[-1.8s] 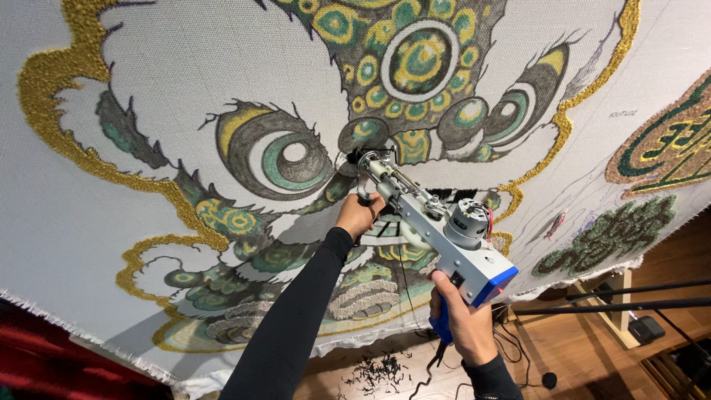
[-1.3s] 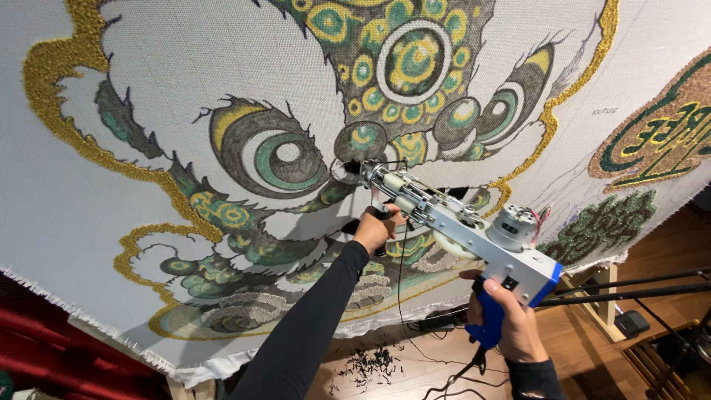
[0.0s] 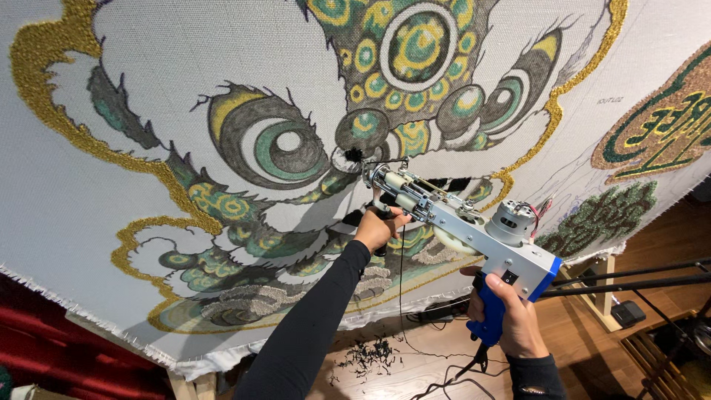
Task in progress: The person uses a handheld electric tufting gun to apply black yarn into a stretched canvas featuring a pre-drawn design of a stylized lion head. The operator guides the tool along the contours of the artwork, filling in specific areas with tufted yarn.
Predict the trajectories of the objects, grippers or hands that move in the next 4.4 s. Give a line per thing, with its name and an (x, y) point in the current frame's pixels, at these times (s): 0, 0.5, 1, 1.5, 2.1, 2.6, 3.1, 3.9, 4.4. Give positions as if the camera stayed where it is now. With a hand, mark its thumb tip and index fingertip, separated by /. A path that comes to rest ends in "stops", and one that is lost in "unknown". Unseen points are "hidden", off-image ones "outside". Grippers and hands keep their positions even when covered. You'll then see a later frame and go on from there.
white and blue electric tufting gun: (472, 237) (459, 231) (429, 231) (428, 227) (435, 223) (449, 218) (486, 233) (484, 239) (479, 235)
left hand: (408, 217)/(404, 218) (400, 210)/(397, 209) (385, 198)/(381, 205) (376, 189)/(370, 193) (379, 187)/(375, 188) (390, 196)/(388, 191) (410, 205)/(410, 197) (410, 220)/(409, 211) (407, 215)/(408, 213)
right hand: (489, 278)/(465, 272) (470, 272)/(453, 267) (426, 275)/(429, 272) (422, 266)/(426, 276) (428, 262)/(430, 274) (452, 262)/(451, 267) (507, 278)/(478, 270) (504, 284)/(475, 277) (499, 277)/(470, 273)

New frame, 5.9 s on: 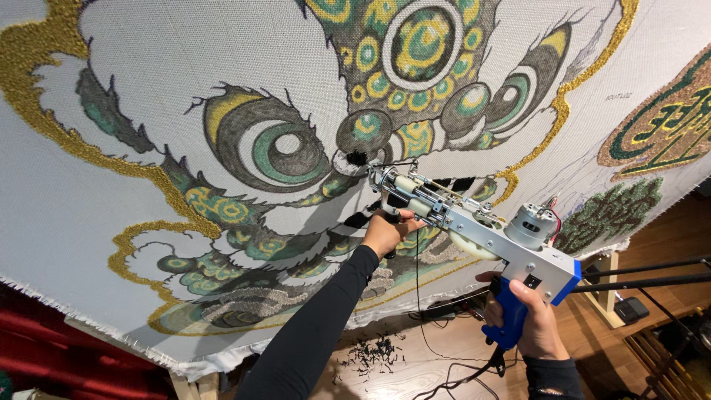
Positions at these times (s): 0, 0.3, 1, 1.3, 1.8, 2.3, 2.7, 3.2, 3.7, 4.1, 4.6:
white and blue electric tufting gun: (490, 239) (489, 238) (472, 225) (443, 222) (438, 222) (440, 220) (443, 220) (489, 230) (496, 234) (487, 234) (485, 230)
left hand: (420, 224)/(416, 221) (418, 223)/(414, 219) (408, 209)/(403, 206) (390, 199)/(388, 205) (380, 188)/(373, 204) (381, 183)/(378, 189) (383, 186)/(376, 191) (414, 207)/(413, 208) (420, 212)/(421, 211) (417, 217)/(413, 217) (418, 217)/(414, 217)
right hand: (514, 283)/(481, 278) (511, 282)/(479, 277) (486, 267)/(465, 264) (444, 271)/(448, 270) (435, 263)/(438, 279) (436, 261)/(437, 273) (441, 263)/(441, 269) (507, 278)/(480, 269) (519, 284)/(487, 275) (509, 279)/(479, 275) (506, 275)/(477, 271)

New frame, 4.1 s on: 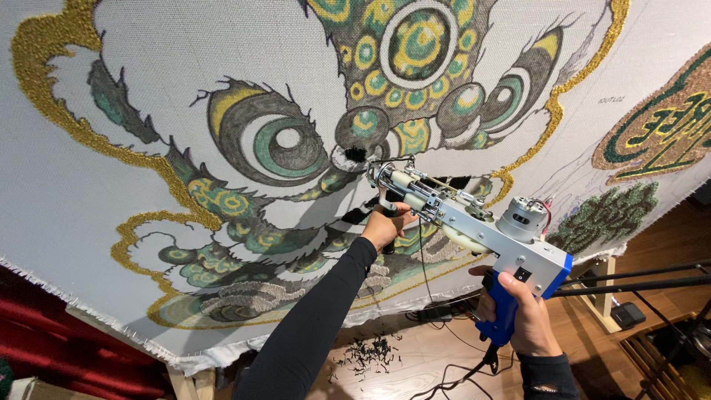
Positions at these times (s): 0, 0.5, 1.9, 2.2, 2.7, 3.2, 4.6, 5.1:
white and blue electric tufting gun: (482, 232) (480, 228) (433, 218) (436, 218) (439, 215) (464, 218) (480, 230) (473, 223)
left hand: (415, 216)/(411, 216) (416, 215)/(411, 216) (381, 188)/(379, 192) (381, 185)/(379, 191) (382, 183)/(376, 193) (399, 196)/(396, 197) (413, 213)/(410, 211) (410, 208)/(404, 207)
right hand: (501, 276)/(473, 271) (498, 271)/(471, 268) (431, 260)/(432, 269) (434, 258)/(434, 268) (436, 252)/(435, 262) (471, 260)/(465, 268) (498, 271)/(470, 265) (488, 264)/(464, 259)

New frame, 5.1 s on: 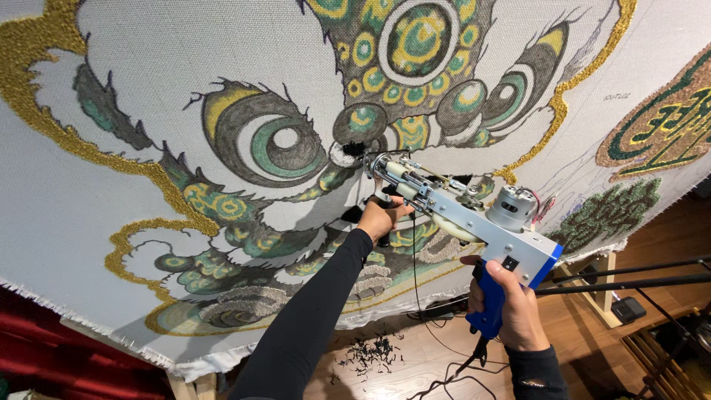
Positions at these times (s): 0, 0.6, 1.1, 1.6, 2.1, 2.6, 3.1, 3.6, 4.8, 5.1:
white and blue electric tufting gun: (475, 223) (431, 226) (432, 224) (438, 222) (464, 221) (501, 233) (495, 234) (486, 230) (432, 217) (437, 220)
left hand: (411, 208)/(405, 207) (383, 195)/(377, 200) (374, 187)/(363, 196) (377, 183)/(370, 187) (399, 194)/(394, 193) (420, 205)/(421, 205) (415, 211)/(416, 206) (416, 214)/(415, 219) (385, 190)/(384, 193) (381, 187)/(380, 191)
right hand: (492, 266)/(467, 260) (428, 272)/(430, 269) (424, 264)/(425, 272) (431, 262)/(432, 268) (468, 263)/(463, 269) (528, 281)/(488, 268) (520, 280)/(484, 270) (508, 274)/(476, 267) (436, 266)/(441, 253) (434, 262)/(434, 268)

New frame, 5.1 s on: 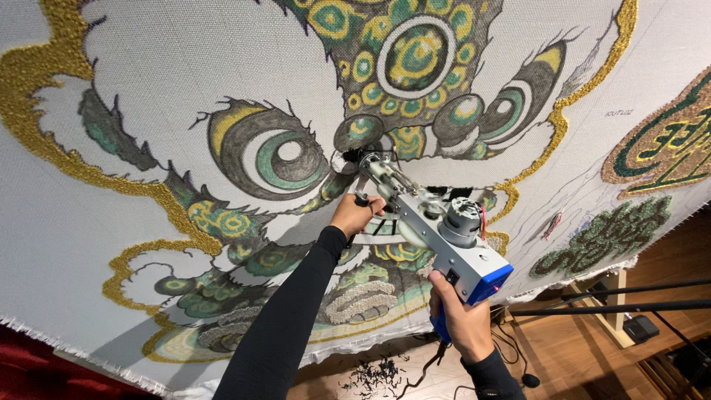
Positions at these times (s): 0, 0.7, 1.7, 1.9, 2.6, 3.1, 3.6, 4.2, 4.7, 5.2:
white and blue electric tufting gun: (439, 233) (445, 226) (511, 246) (504, 249) (500, 250) (494, 247) (491, 243) (459, 227) (434, 236) (437, 236)
left hand: (383, 200)/(383, 205) (386, 193)/(385, 200) (427, 219)/(425, 218) (424, 223)/(424, 218) (425, 235)/(418, 240) (424, 230)/(420, 234) (422, 227)/(418, 231) (405, 211)/(405, 215) (381, 201)/(380, 207) (383, 197)/(381, 206)
right hand: (434, 275)/(435, 282) (440, 269)/(441, 276) (538, 297)/(497, 282) (528, 298)/(491, 286) (523, 296)/(489, 285) (518, 292)/(488, 283) (514, 287)/(483, 276) (468, 272)/(461, 268) (428, 278)/(430, 292) (432, 274)/(432, 279)

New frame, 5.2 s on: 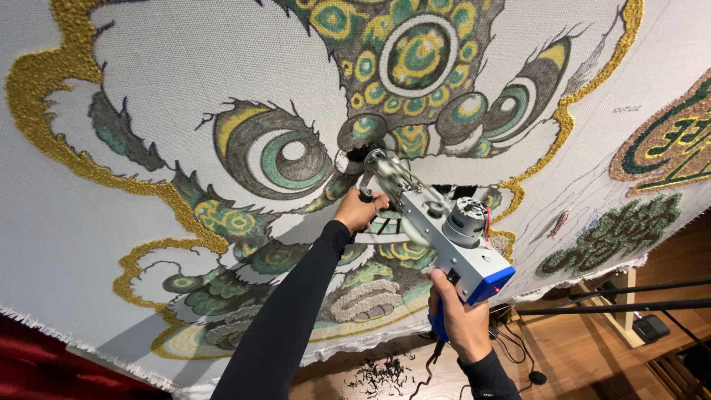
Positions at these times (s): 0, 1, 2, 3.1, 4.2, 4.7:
white and blue electric tufting gun: (442, 234) (506, 240) (504, 243) (459, 226) (449, 233) (452, 229)
left hand: (388, 196)/(386, 206) (426, 216)/(429, 219) (430, 228)/(428, 232) (409, 211)/(409, 213) (397, 201)/(391, 209) (397, 200)/(393, 207)
right hand: (436, 272)/(437, 278) (528, 287)/(510, 280) (525, 287)/(495, 279) (469, 272)/(475, 266) (449, 278)/(452, 286) (451, 271)/(455, 287)

